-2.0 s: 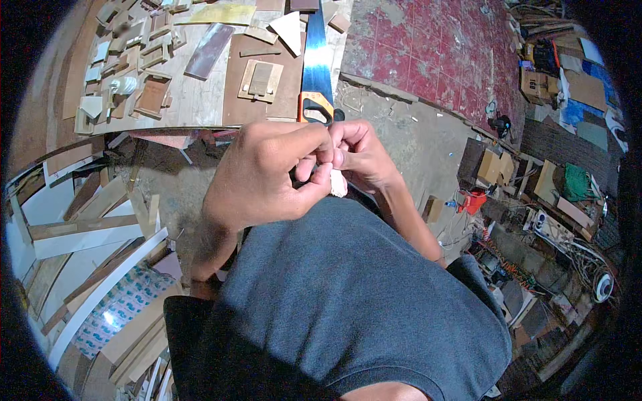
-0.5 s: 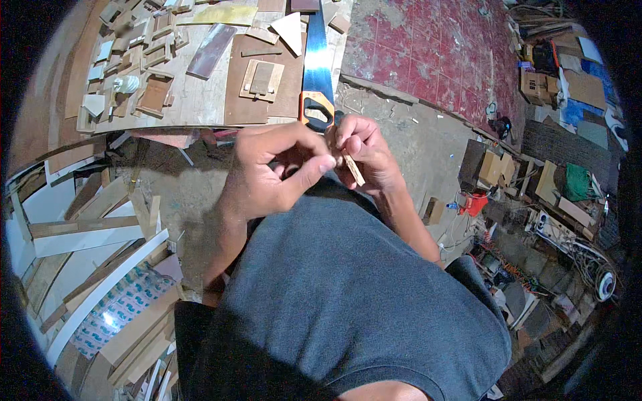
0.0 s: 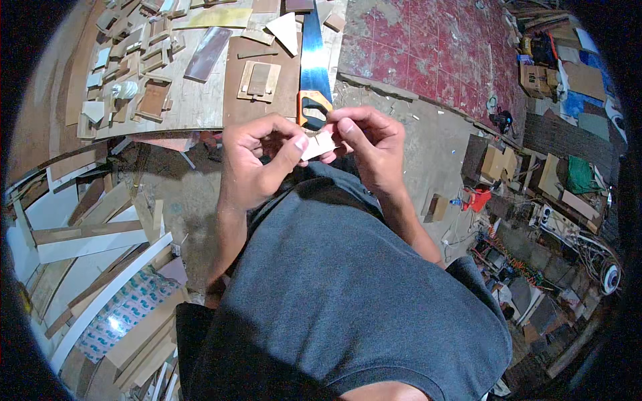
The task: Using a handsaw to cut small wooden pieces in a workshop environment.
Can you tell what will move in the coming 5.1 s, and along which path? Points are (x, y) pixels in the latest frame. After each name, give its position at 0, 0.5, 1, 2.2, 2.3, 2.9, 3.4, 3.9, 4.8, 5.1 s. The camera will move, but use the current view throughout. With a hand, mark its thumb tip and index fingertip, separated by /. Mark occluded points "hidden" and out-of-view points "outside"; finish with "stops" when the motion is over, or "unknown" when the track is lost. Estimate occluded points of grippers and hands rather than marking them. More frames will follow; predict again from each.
small pale wooden piece: (318, 145) (318, 147) (323, 136) (369, 153) (368, 153) (337, 142) hidden hidden hidden hidden
left hand: (305, 138)/(306, 141) (305, 141)/(306, 143) (312, 133)/(313, 137) (359, 150)/(355, 144) (358, 148)/(354, 142) (330, 138)/(331, 131) (319, 144)/(318, 133) (312, 147)/(308, 146) (308, 137)/(313, 130) (319, 140)/(315, 131)
right hand: (341, 121)/(333, 121) (367, 128)/(359, 151) (358, 148)/(364, 143) (370, 147)/(379, 107) (369, 148)/(378, 107) (347, 142)/(356, 114) (340, 145)/(341, 124) (331, 146)/(336, 125) (334, 119)/(339, 100) (328, 121)/(331, 104)

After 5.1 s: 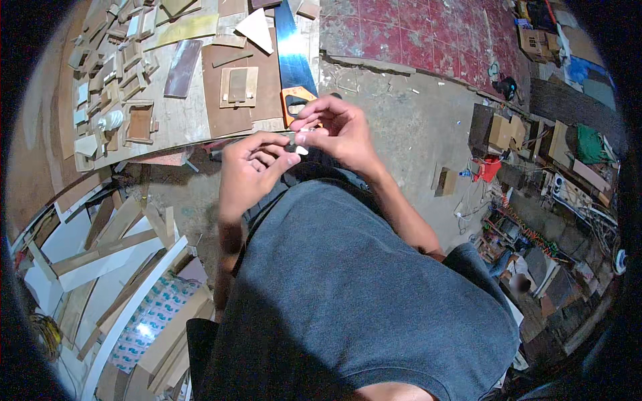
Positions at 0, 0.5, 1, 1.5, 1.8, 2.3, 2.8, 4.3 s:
handsaw with orange and black handle: (295, 66) (295, 66) (295, 66) (295, 66) (291, 69) (293, 70) (302, 73) (387, 118)
small pale wooden piece: hidden (280, 147) (255, 160) (242, 168) (246, 174) (254, 182) (271, 177) (306, 103)
tiny pale wood fragment: (302, 148) (295, 108) (295, 109) hidden hidden hidden hidden hidden
left hand: (294, 157)/(289, 147) (274, 151)/(276, 153) (248, 161)/(253, 164) (239, 174)/(240, 174) (244, 182)/(244, 180) (253, 188)/(251, 188) (267, 188)/(266, 177) (309, 100)/(308, 98)
right hand: (300, 135)/(302, 116) (302, 113)/(300, 110) (299, 107)/(295, 106) (300, 118)/(304, 113) (303, 127)/(301, 114) (302, 120)/(305, 108) (311, 125)/(316, 113) (385, 171)/(389, 173)

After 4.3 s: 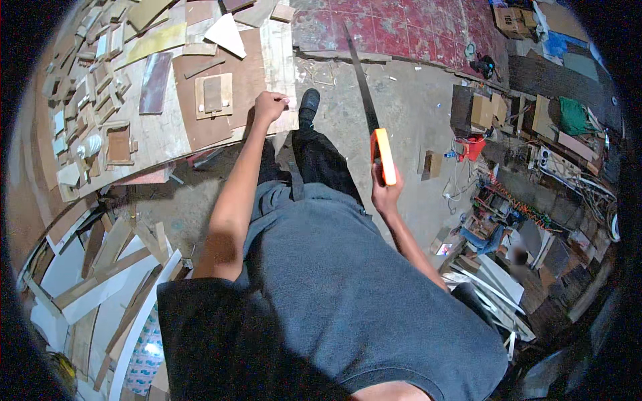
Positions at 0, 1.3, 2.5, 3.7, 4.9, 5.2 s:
handsaw with orange and black handle: (371, 115) (322, 94) (318, 83) (316, 82) (315, 78) (312, 78)
right hand: (372, 166)/(377, 168) (319, 125)/(319, 134) (309, 105)/(312, 119) (308, 118)/(318, 121) (303, 106)/(310, 110) (304, 106)/(315, 114)

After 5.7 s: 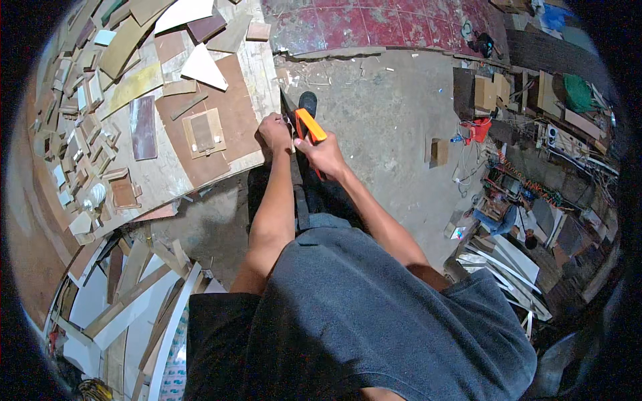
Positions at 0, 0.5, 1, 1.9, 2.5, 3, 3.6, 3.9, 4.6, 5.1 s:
handsaw with orange and black handle: (296, 114) (298, 115) (295, 112) (329, 157) (284, 122) (263, 112) (255, 109) stops
small pale wooden piece: (287, 120) (288, 121) (294, 123) (305, 128) (274, 190) (260, 287) (242, 284) (248, 271) (277, 248) hidden
left hand: (281, 119)/(282, 117) (281, 117)/(282, 115) (279, 118)/(281, 117) (299, 128)/(300, 127) (271, 197)/(268, 184) (253, 285)/(246, 301) (239, 285)/(228, 288) (244, 278)/(238, 271) (279, 250)/(276, 246) (295, 238)/(291, 238)
right hand: (298, 142)/(309, 147) (298, 142)/(306, 144) (297, 139)/(305, 140) (327, 185)/(336, 189) (307, 188)/(313, 184) (285, 174)/(283, 163) (258, 252)/(246, 231) (260, 272)/(257, 262) (284, 245)/(297, 238) (300, 241)/(306, 232)

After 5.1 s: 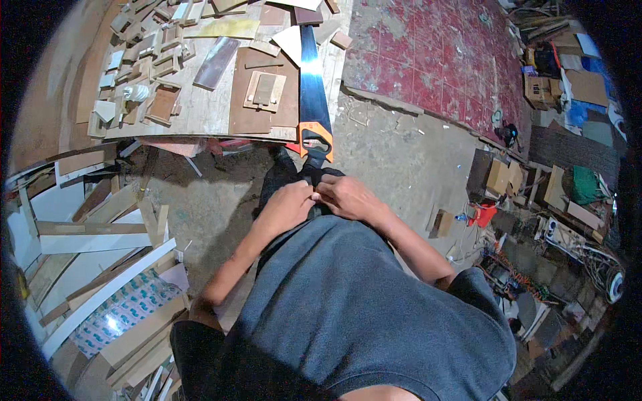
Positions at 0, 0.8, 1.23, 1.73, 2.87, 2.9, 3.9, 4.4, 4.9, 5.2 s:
small pale wooden piece: hidden hidden hidden hidden (264, 124) (260, 125) (197, 122) (207, 120) (219, 124) (217, 117)
left hand: (312, 198)/(307, 198) (281, 164)/(279, 162) (251, 157)/(248, 157) (246, 143)/(244, 144) (221, 135)/(224, 135) (218, 132)/(219, 136) (190, 136)/(191, 112) (205, 127)/(196, 111) (217, 131)/(208, 125) (217, 124)/(210, 118)
right hand: (318, 198)/(325, 195) (298, 168)/(302, 163) (261, 161)/(273, 154) (250, 148)/(262, 147) (265, 120)/(268, 135) (261, 121)/(263, 137) (200, 114)/(206, 153) (206, 116)/(215, 148) (214, 123)/(233, 143) (217, 113)/(227, 140)

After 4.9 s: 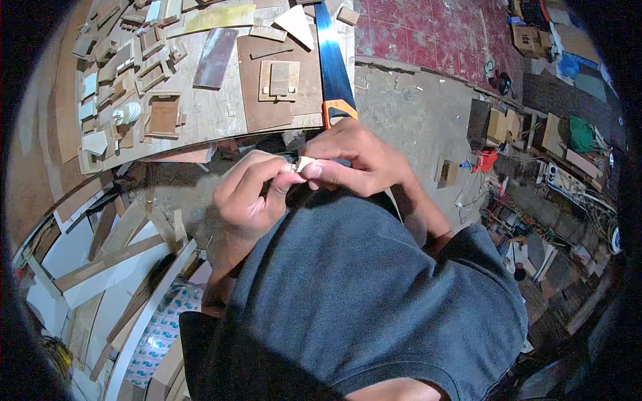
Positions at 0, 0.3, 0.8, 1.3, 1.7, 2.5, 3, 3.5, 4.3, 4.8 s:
small pale wooden piece: (303, 163) (298, 156) (306, 160) (307, 147) (314, 145) (316, 154) (316, 155) (335, 159) (351, 134) (345, 141)
left hand: (302, 171)/(287, 165) (303, 165)/(286, 156) (298, 164)/(298, 154) (306, 154)/(304, 136) (321, 157)/(307, 141) (319, 160)/(311, 141) (307, 154)/(314, 140) (330, 163)/(339, 147) (348, 142)/(339, 124) (339, 146)/(336, 130)
right hand: (309, 170)/(320, 179) (309, 158)/(312, 177) (314, 164)/(327, 180) (320, 144)/(318, 143) (332, 159)/(334, 143) (329, 157)/(332, 147) (329, 148)/(331, 142) (345, 147)/(340, 141) (338, 128)/(338, 113) (336, 121)/(337, 114)

